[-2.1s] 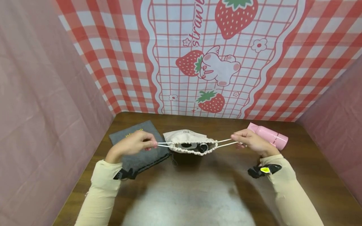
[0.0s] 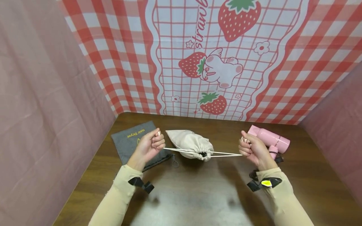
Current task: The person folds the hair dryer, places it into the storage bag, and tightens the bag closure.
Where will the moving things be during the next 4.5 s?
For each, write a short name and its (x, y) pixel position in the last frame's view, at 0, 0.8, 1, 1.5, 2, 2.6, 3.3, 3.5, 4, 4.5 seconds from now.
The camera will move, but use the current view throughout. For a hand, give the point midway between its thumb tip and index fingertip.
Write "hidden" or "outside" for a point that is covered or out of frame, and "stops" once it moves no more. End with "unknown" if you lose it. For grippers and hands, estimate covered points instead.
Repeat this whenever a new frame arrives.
cream drawstring bag: (192, 144) (194, 141) (201, 141) (221, 143) (230, 148) (229, 149) (227, 148) stops
left hand: (161, 132) (173, 134) (186, 133) (208, 136) (216, 144) (212, 138) (212, 134) (212, 134) (212, 136) (210, 136)
right hand: (248, 137) (253, 137) (261, 139) (279, 150) unknown

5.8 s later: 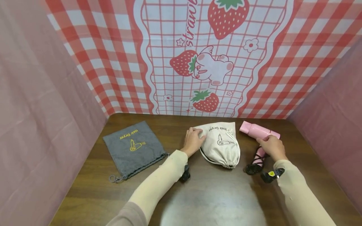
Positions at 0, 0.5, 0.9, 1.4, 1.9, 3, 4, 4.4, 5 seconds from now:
pink hair dryer: (261, 136) (261, 136) (262, 137) (261, 137) (258, 134) (245, 130) (231, 133) (228, 135) (224, 133)
left hand: (207, 133) (208, 134) (208, 134) (209, 135) (209, 135) (214, 134) (215, 126) (217, 127) (213, 127)
right hand: (262, 141) (270, 149) (263, 150) (263, 149) (262, 145) (250, 141) (241, 146) (238, 148) (238, 149)

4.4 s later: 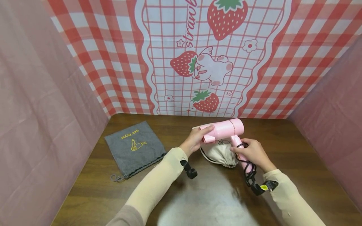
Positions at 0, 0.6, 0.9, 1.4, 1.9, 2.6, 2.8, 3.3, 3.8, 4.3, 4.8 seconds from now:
pink hair dryer: (227, 134) (224, 132) (224, 134) (222, 136) (220, 137) (213, 139) (209, 139) (196, 139) (190, 140) (186, 144) (183, 148)
left hand: (217, 126) (213, 127) (213, 129) (212, 133) (210, 135) (207, 136) (203, 136) (191, 136) (185, 138) (188, 138) (189, 139)
right hand: (238, 147) (237, 148) (237, 150) (238, 152) (238, 153) (233, 153) (229, 153) (218, 151) (212, 152) (209, 154) (206, 155)

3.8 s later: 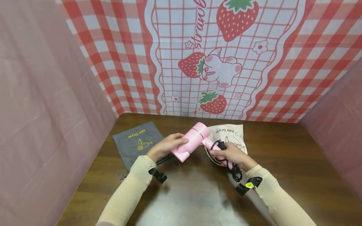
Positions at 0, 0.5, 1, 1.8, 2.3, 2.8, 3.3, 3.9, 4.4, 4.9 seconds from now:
pink hair dryer: (196, 142) (192, 146) (189, 149) (189, 150) (191, 149) (188, 152) (189, 150) (192, 151) (194, 151) (196, 152)
right hand: (218, 154) (215, 156) (212, 158) (211, 159) (206, 153) (205, 154) (205, 152) (203, 149) (205, 151) (207, 151)

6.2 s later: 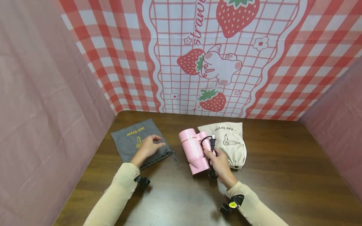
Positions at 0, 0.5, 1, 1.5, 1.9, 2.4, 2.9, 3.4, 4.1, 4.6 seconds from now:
left hand: (167, 141) (160, 147) (160, 155) (158, 158) (157, 157) (158, 157) (158, 155) (159, 151) (162, 146) (165, 141)

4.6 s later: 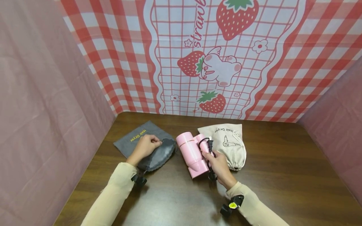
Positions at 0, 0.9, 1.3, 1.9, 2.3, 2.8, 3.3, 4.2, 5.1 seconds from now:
pink hair dryer: (195, 154) (193, 155) (191, 157) (190, 161) (189, 163) (189, 164) (188, 164) (189, 164) (190, 162)
gray drawstring bag: (145, 146) (151, 145) (155, 145) (159, 145) (161, 145) (165, 143) (170, 143) stops
left hand: (165, 142) (172, 138) (175, 136) (181, 135) (184, 135) (191, 138) (195, 139) (188, 148) (191, 147)
right hand: (207, 154) (205, 155) (203, 157) (201, 159) (200, 160) (198, 158) (194, 158) (200, 158) (201, 156)

